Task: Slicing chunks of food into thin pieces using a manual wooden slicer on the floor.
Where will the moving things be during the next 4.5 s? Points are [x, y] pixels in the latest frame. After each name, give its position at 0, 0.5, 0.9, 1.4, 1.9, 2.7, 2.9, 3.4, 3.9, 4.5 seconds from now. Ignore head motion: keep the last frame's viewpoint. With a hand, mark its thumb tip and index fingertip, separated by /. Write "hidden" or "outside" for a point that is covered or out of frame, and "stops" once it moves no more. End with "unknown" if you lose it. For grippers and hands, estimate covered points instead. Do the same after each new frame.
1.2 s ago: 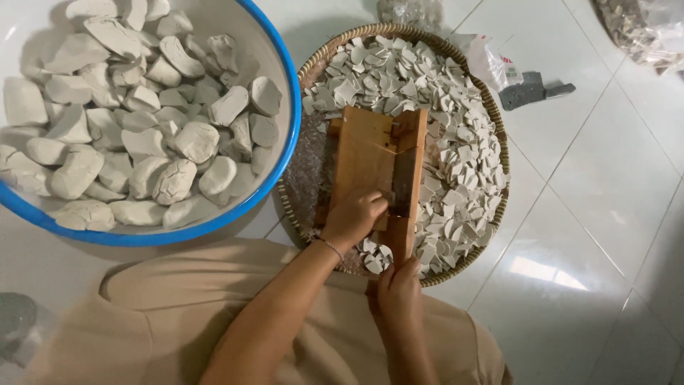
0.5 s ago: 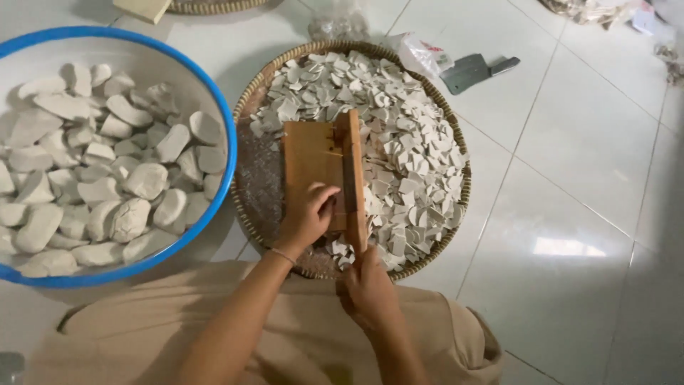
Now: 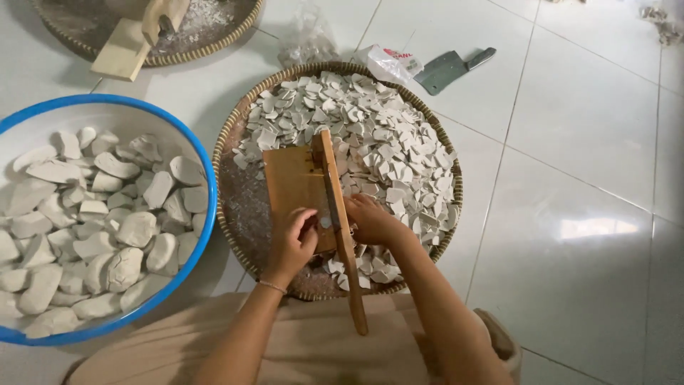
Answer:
brown wooden lever slicer: [307, 198] [307, 198] [307, 198] [307, 198] [305, 201] [311, 207] [309, 205] [326, 230] [326, 230] [292, 227]
left hand: [312, 226]/[317, 211] [308, 238]/[315, 224] [287, 320]/[295, 302] [298, 297]/[304, 279] [323, 278]/[328, 257] [325, 260]/[326, 256] [315, 254]/[316, 258] [363, 231]/[368, 196] [200, 262]/[198, 238] [139, 241]/[116, 227]
right hand: [350, 236]/[338, 201] [347, 238]/[346, 219] [363, 247]/[356, 224] [375, 188]/[387, 157] [387, 283]/[386, 263] [389, 271]/[387, 253] [386, 273]/[384, 256] [382, 273]/[381, 257] [369, 274]/[369, 254] [341, 283]/[357, 243]

